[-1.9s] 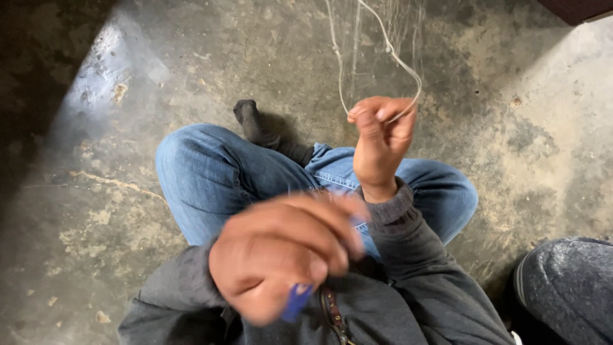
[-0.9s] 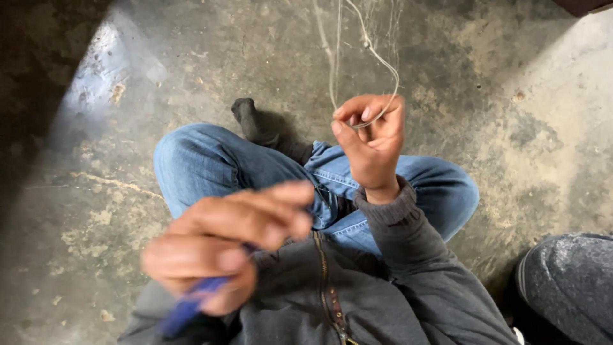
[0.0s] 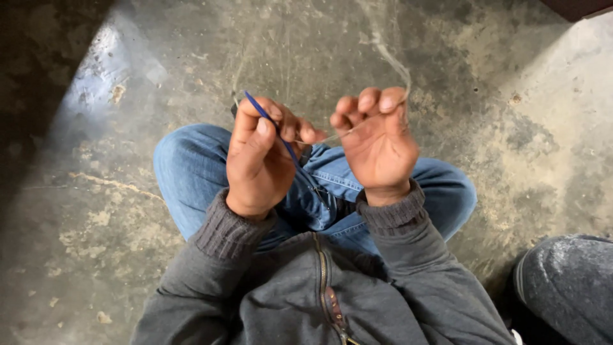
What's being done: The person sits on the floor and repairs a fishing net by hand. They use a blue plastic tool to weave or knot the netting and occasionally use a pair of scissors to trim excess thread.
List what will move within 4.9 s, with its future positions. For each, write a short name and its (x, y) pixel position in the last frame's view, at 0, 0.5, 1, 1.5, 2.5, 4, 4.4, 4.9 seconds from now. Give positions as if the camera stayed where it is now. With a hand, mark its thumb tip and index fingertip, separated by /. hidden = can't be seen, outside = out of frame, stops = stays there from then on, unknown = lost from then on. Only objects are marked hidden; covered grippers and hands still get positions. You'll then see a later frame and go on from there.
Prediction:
blue plastic netting needle: (275, 128) (278, 132) (153, 181) (300, 183) (333, 145) (332, 144) (331, 146) (346, 142)
fishing net with white cord: (330, 72) (337, 76) (365, 72) (356, 69) (352, 65) (353, 65) (355, 64) (349, 63)
left hand: (265, 124)/(275, 118) (270, 125)/(279, 118) (175, 177)/(171, 172) (292, 184)/(297, 165) (326, 155)/(330, 140) (322, 154)/(324, 148) (319, 156)/(321, 151) (337, 150)/(339, 137)
right hand: (398, 112)/(386, 110) (413, 114)/(404, 116) (404, 118)/(390, 121) (400, 130)/(382, 132) (386, 134)/(371, 133) (373, 137)/(366, 151) (371, 133)/(366, 150) (365, 144)/(357, 159)

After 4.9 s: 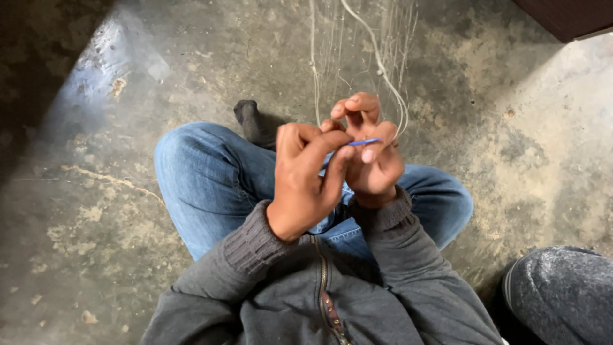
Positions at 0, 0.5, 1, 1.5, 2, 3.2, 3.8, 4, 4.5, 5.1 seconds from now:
blue plastic netting needle: (356, 144) (339, 24) (334, 75) (337, 127) (333, 132) (352, 82) (401, 147) (426, 234) (435, 258) (353, 126)
fishing net with white cord: (362, 67) (386, 63) (384, 63) (365, 63) (376, 67) (374, 64) (362, 59) (368, 68) (368, 72) (368, 73)
left hand: (347, 152)/(349, 138) (324, 50)/(337, 42) (320, 90)/(328, 88) (332, 133)/(336, 125) (323, 139)/(326, 128) (341, 69)/(326, 79) (385, 139)/(398, 125) (401, 211)/(421, 209) (414, 242)/(428, 239) (347, 130)/(338, 121)
right hand: (374, 146)/(365, 161) (386, 115)/(387, 127) (391, 123)/(389, 126) (405, 108)/(405, 112) (403, 115)/(404, 118) (399, 122)/(387, 127) (395, 129)/(384, 136) (404, 118)/(388, 133) (383, 136)/(381, 133) (422, 144)/(384, 138)

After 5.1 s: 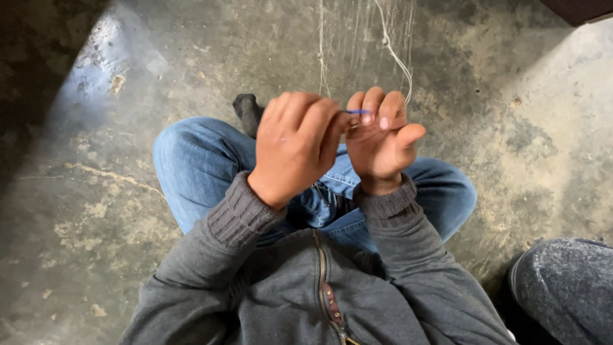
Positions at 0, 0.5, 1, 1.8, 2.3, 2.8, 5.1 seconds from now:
blue plastic netting needle: (352, 112) (385, 182) (414, 246) (415, 253) (391, 186) (357, 93) (353, 107)
fishing net with white cord: (368, 58) (368, 56) (372, 58) (372, 62) (385, 62) (383, 58) (371, 54)
left hand: (346, 116)/(337, 108) (395, 220)/(419, 214) (405, 244)/(407, 232) (406, 249)/(406, 240) (441, 258)/(443, 254) (327, 86)/(354, 80) (325, 100)/(337, 99)
right hand: (424, 130)/(385, 125) (406, 129)/(391, 129) (415, 121)/(395, 128) (405, 125)/(397, 126) (372, 130)/(395, 130) (394, 115)/(401, 119) (405, 103)/(388, 118)

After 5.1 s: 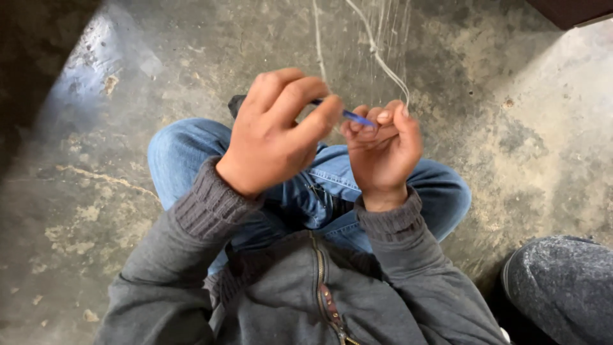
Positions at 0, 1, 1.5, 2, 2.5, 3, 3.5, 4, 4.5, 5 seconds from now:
blue plastic netting needle: (349, 115) (369, 137) (314, 117) (272, 101) (280, 100) (260, 96) (211, 167) (349, 169) (330, 126) (364, 191)
fishing net with white cord: (366, 59) (365, 56) (380, 51) (361, 46) (351, 52) (340, 54) (379, 52) (379, 54) (374, 57) (369, 61)
left hand: (320, 108)/(333, 107) (354, 130)/(364, 114) (300, 172)/(313, 177) (260, 85)/(274, 84) (270, 84)/(282, 83) (248, 82)/(263, 81) (226, 156)/(234, 150) (340, 150)/(357, 149) (337, 127)/(351, 122) (351, 162)/(368, 144)
right hand: (400, 109)/(384, 124) (386, 116)/(367, 127) (414, 108)/(389, 111) (408, 98)/(394, 92) (414, 94)/(404, 89) (410, 85)/(391, 77) (409, 100)/(394, 98) (404, 111)/(390, 112) (402, 115)/(385, 119) (413, 119)/(394, 114)

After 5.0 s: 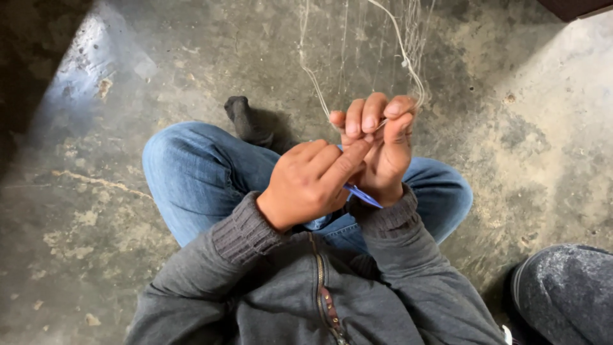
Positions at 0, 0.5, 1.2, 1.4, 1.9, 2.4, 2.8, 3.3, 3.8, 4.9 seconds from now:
blue plastic netting needle: (360, 195) (311, 284) (297, 166) (304, 148) (299, 158) (337, 172) (342, 154) (349, 158) (348, 149) (290, 116)
fishing net with white cord: (364, 62) (367, 66) (362, 71) (362, 68) (367, 67) (362, 70) (363, 72) (362, 72) (364, 72) (349, 67)
left hand: (347, 165)/(364, 147) (329, 229)/(332, 222) (290, 175)/(300, 159) (296, 160)/(303, 145) (295, 165)/(303, 148) (314, 168)/(329, 164) (317, 161)/(331, 152) (325, 159)/(338, 152) (326, 156)/(337, 147) (318, 121)/(328, 115)
right hand: (410, 121)/(391, 116) (424, 120)/(416, 115) (418, 116)/(404, 118) (413, 114)/(399, 114) (420, 110)/(409, 101) (418, 111)/(406, 105) (417, 116)/(406, 107) (419, 118)/(407, 112) (416, 120)/(406, 115) (380, 111)/(378, 110)

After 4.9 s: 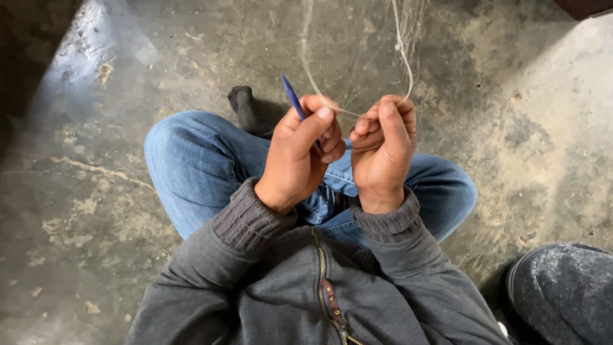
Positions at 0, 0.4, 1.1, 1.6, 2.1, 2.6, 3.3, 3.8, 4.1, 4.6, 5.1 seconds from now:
blue plastic netting needle: (298, 107) (291, 112) (308, 117) (299, 121) (289, 117) (282, 107) (287, 105) (328, 151) (345, 143) (347, 133) (339, 129)
fishing net with white cord: (360, 58) (352, 55) (368, 60) (354, 56) (346, 56) (360, 54) (366, 53) (388, 45) stops
left hand: (327, 113)/(337, 107) (324, 116)/(324, 113) (337, 126)/(337, 135) (326, 122)/(326, 121) (315, 120)/(314, 121) (308, 110)/(309, 108) (313, 109)/(314, 106) (326, 154)/(342, 143) (330, 144)/(343, 126) (331, 135)/(335, 126) (325, 133)/(330, 123)
right hand: (389, 105)/(387, 104) (390, 103)/(391, 103) (413, 115)/(403, 108) (408, 108)/(403, 96) (421, 94)/(397, 68) (423, 109)/(417, 87) (416, 105)/(415, 92) (419, 108)/(416, 92) (418, 114)/(414, 99) (424, 116)/(419, 102) (419, 124)/(415, 110)

